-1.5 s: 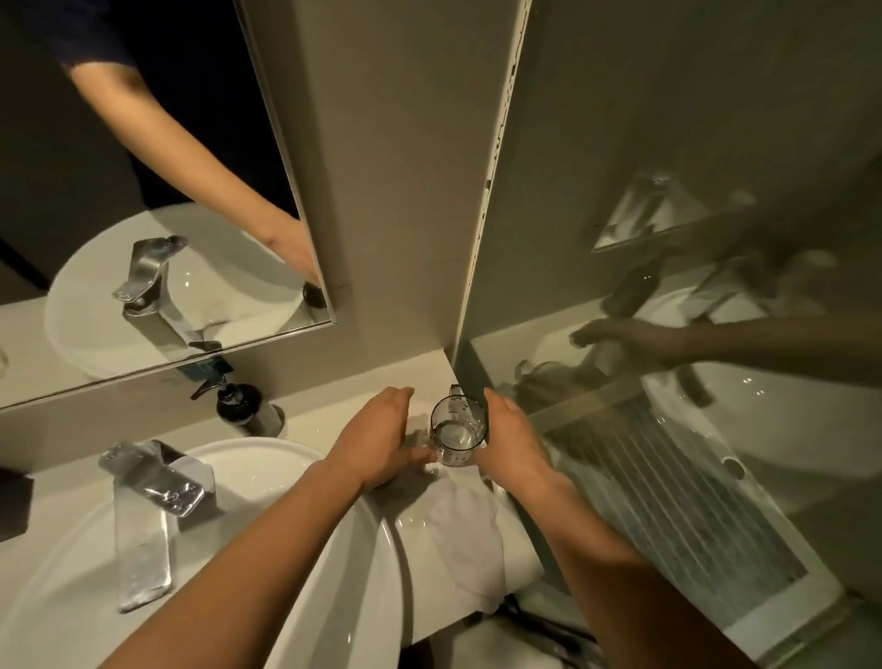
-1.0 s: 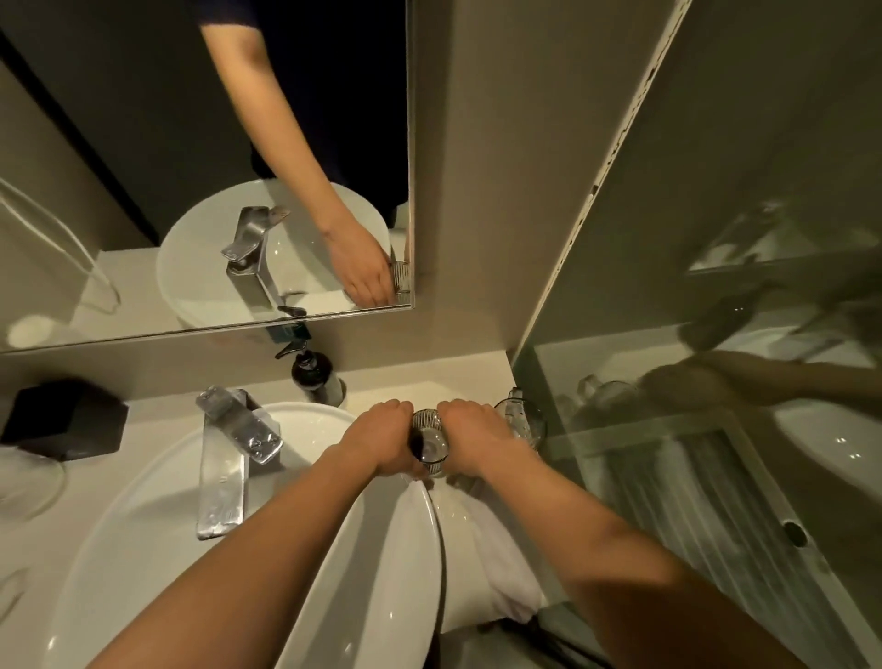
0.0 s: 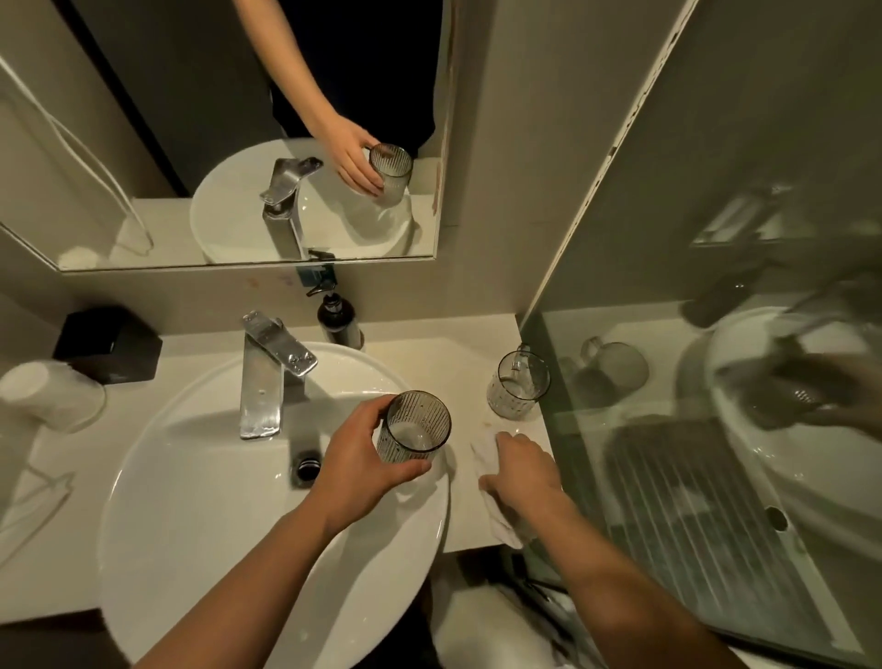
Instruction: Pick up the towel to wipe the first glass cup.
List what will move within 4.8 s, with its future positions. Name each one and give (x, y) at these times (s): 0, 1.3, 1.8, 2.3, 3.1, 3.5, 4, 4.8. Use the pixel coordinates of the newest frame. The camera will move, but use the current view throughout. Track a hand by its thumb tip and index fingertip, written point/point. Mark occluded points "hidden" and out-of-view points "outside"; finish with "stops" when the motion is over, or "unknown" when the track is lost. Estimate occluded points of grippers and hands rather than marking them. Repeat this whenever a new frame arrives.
ribbed smoky glass cup: (413, 429) (369, 480) (347, 501) (321, 528) (333, 525) (335, 543) (346, 543) (353, 538)
small white towel: (502, 508) (388, 468) (387, 507) (371, 525) (391, 525) (394, 549) (405, 548) (413, 536)
left hand: (429, 465)/(402, 397) (390, 524)/(380, 436) (362, 552)/(365, 450) (336, 551)/(354, 476) (342, 563)/(344, 474) (343, 552)/(353, 480) (363, 588)/(371, 490) (370, 584)/(368, 485)
right hand: (482, 475)/(501, 447) (378, 487)/(405, 466) (374, 541)/(374, 508) (341, 545)/(349, 512) (378, 517)/(364, 527) (373, 566)/(362, 550) (383, 551)/(390, 552) (389, 536)/(391, 547)

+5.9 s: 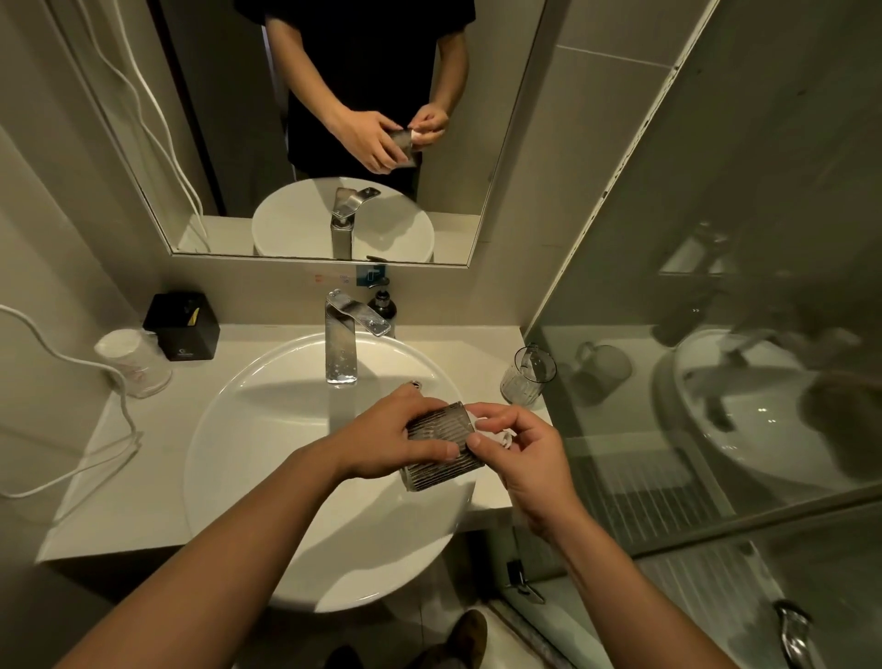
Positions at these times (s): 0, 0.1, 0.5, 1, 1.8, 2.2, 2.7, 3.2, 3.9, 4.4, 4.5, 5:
ribbed smoky glass cup: (440, 447) (442, 448) (454, 434) (459, 434) (426, 434) (446, 391) (443, 373) (450, 376) (440, 375) (445, 379) stops
small white towel: (492, 433) (493, 433) (499, 424) (500, 417) (503, 385) (485, 424) (474, 385) stops
left hand: (459, 448)/(459, 411) (460, 441)/(456, 403) (467, 461)/(460, 396) (466, 480)/(463, 395) (433, 444)/(423, 394) (462, 403)/(430, 353) (448, 373)/(434, 350) (443, 374)/(446, 351) (449, 361)/(441, 342) (440, 369)/(434, 343) (438, 366)/(437, 349) (456, 380)/(439, 348)
right hand: (468, 439)/(479, 432) (469, 437)/(482, 432) (474, 425)/(482, 420) (476, 415)/(482, 411) (539, 371)/(537, 358) (497, 361)/(537, 352) (495, 369)/(491, 326) (498, 364)/(504, 316) (484, 375)/(493, 325) (492, 372)/(501, 322) stops

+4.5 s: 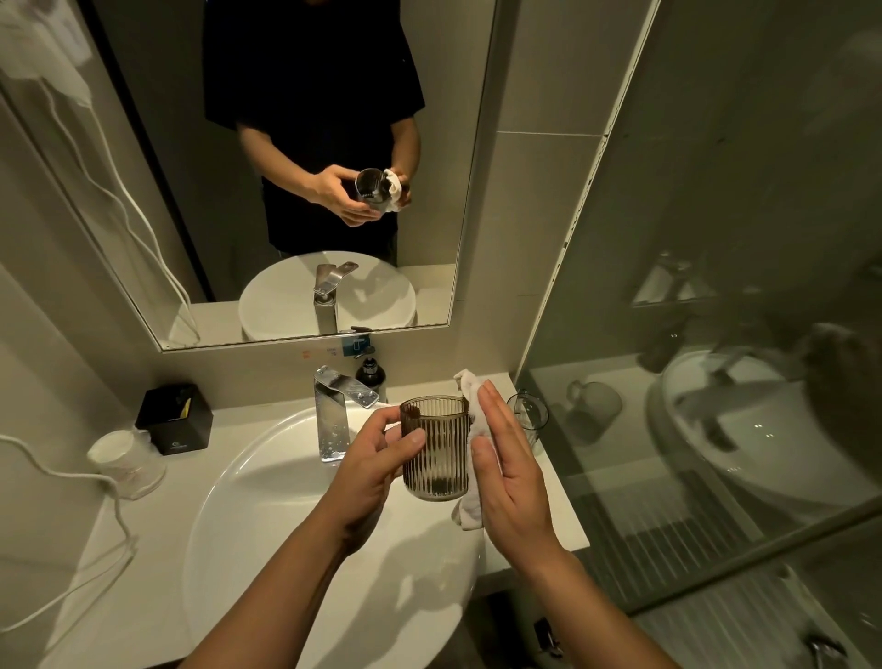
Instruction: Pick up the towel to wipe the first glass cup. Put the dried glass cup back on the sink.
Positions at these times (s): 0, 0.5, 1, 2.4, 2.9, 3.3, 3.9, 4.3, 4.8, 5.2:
ribbed smoky glass cup: (436, 448) (434, 455) (442, 460) (461, 445) (459, 420) (451, 405) (450, 383) (442, 384) stops
small white towel: (471, 447) (469, 450) (475, 453) (488, 514) (526, 514) (506, 534) stops
left hand: (426, 438)/(424, 418) (444, 451)/(426, 417) (457, 472)/(436, 423) (466, 467)/(444, 401) (476, 444)/(445, 391) (467, 421)/(438, 380) (461, 397)/(446, 367) (455, 396)/(435, 368) (453, 395)/(429, 369) (485, 410)/(463, 366)
right hand: (480, 437)/(481, 388) (479, 440)/(479, 392) (485, 446)/(485, 396) (482, 481)/(454, 481) (526, 479)/(517, 464) (493, 459)/(492, 430) (465, 391)/(458, 367) (458, 391)/(449, 369) (456, 393)/(447, 370) (515, 390)/(519, 363)

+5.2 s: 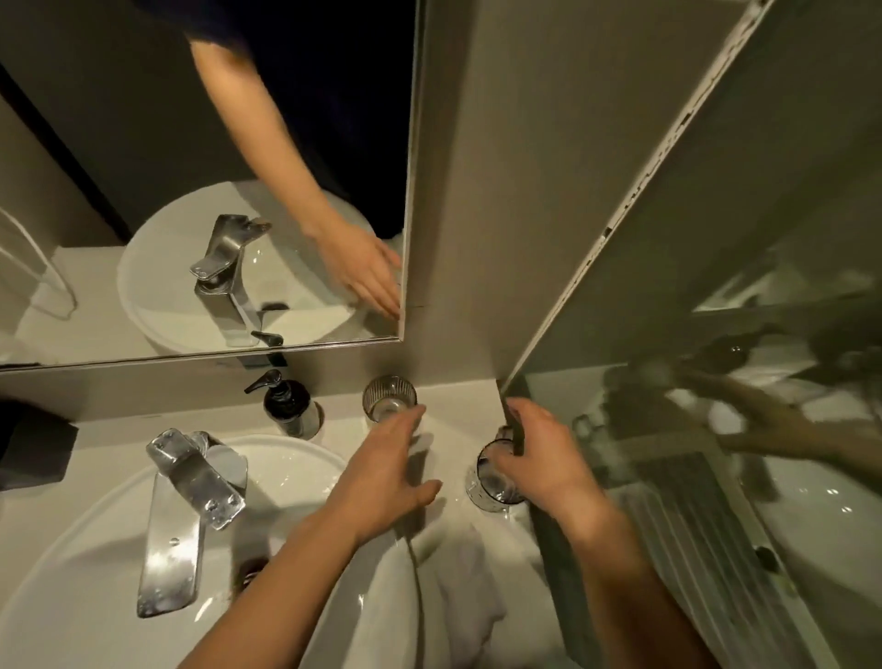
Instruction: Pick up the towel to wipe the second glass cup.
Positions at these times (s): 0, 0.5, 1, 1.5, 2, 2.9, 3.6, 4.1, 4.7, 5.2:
clear glass mug with handle: (495, 475) (505, 475) (426, 535) (308, 602) (316, 634) outside outside outside outside outside
small white towel: (462, 586) (462, 586) (462, 586) (463, 586) (465, 508) (365, 590) (360, 637) (384, 625) (375, 650) (376, 638)
left hand: (442, 483)/(421, 403) (507, 517)/(496, 450) (447, 610)/(417, 497) outside/(281, 580) outside/(295, 594) outside/(289, 645) outside outside outside outside
right hand: (492, 451)/(506, 400) (498, 516)/(518, 473) (433, 609)/(459, 514) (452, 597)/(465, 560) (458, 585)/(505, 571) outside outside outside outside outside

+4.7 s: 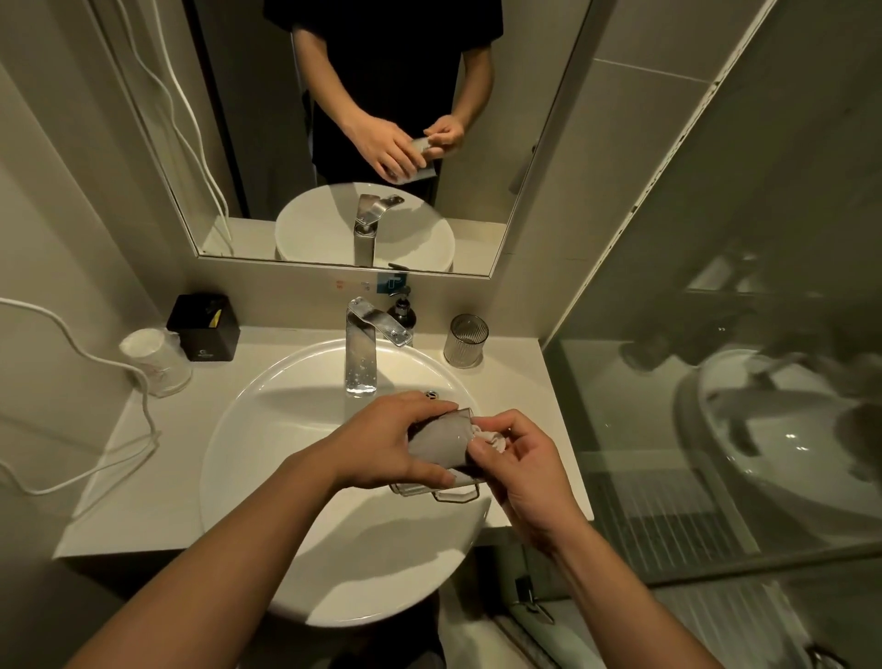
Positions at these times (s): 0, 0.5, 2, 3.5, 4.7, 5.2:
clear glass mug with handle: (441, 448) (445, 447) (450, 449) (466, 437) (466, 455) (442, 416)
small white towel: (482, 440) (480, 440) (478, 443) (487, 426) (487, 444) (555, 386)
left hand: (455, 478)/(459, 402) (456, 488)/(458, 404) (464, 437)/(463, 411) (475, 469)/(485, 411) (482, 469)/(479, 414) (450, 418)/(430, 386)
right hand: (465, 440)/(473, 429) (459, 435)/(470, 431) (487, 432)/(494, 429) (498, 421)/(503, 422) (503, 435)/(507, 431) (588, 378)/(601, 372)

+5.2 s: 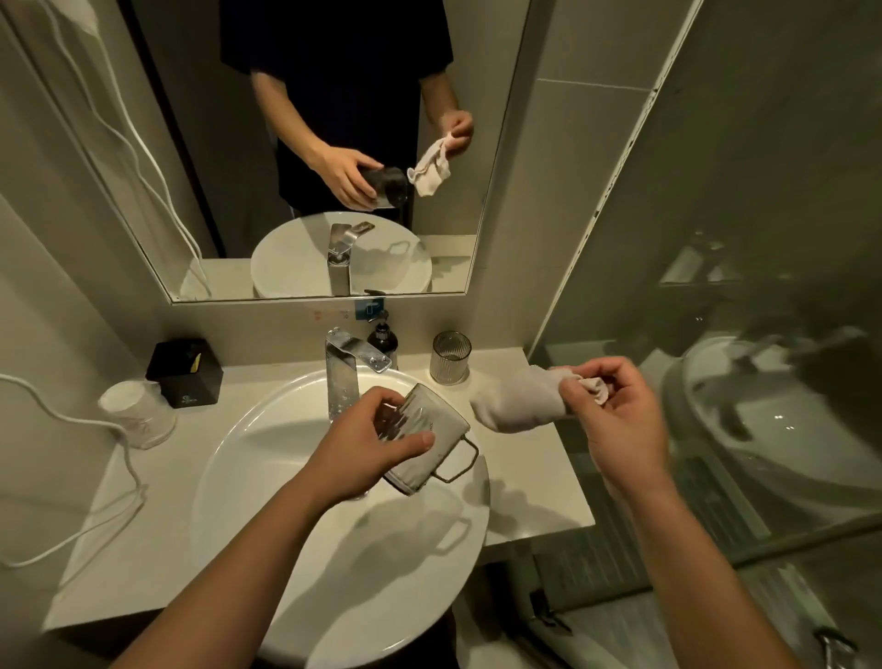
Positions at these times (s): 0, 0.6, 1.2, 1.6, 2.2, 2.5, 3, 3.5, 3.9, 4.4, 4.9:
clear glass mug with handle: (425, 439) (429, 402) (420, 389) (443, 384) (441, 396) (452, 399) (442, 389) (464, 400) (465, 402) (468, 401) (482, 387)
small white towel: (531, 397) (469, 368) (450, 407) (488, 378) (485, 416) (492, 421) (476, 374) (503, 370) (508, 386) (513, 389) (531, 380)
left hand: (433, 440)/(410, 410) (445, 397)/(404, 377) (421, 378)/(406, 380) (452, 368)/(422, 362) (457, 378)/(457, 378) (464, 392)/(443, 365) (474, 382)/(444, 366) (476, 401)/(449, 360) (467, 384)/(446, 358) (481, 380)/(444, 349) (477, 352)/(437, 340)
right hand: (563, 385)/(574, 378) (480, 366)/(469, 351) (447, 426)/(440, 381) (494, 369)/(487, 336) (505, 361)/(489, 323) (509, 372)/(505, 334) (484, 393)/(486, 346) (509, 373)/(506, 337) (506, 378)/(516, 332) (513, 376)/(516, 336) (518, 374)/(538, 334)

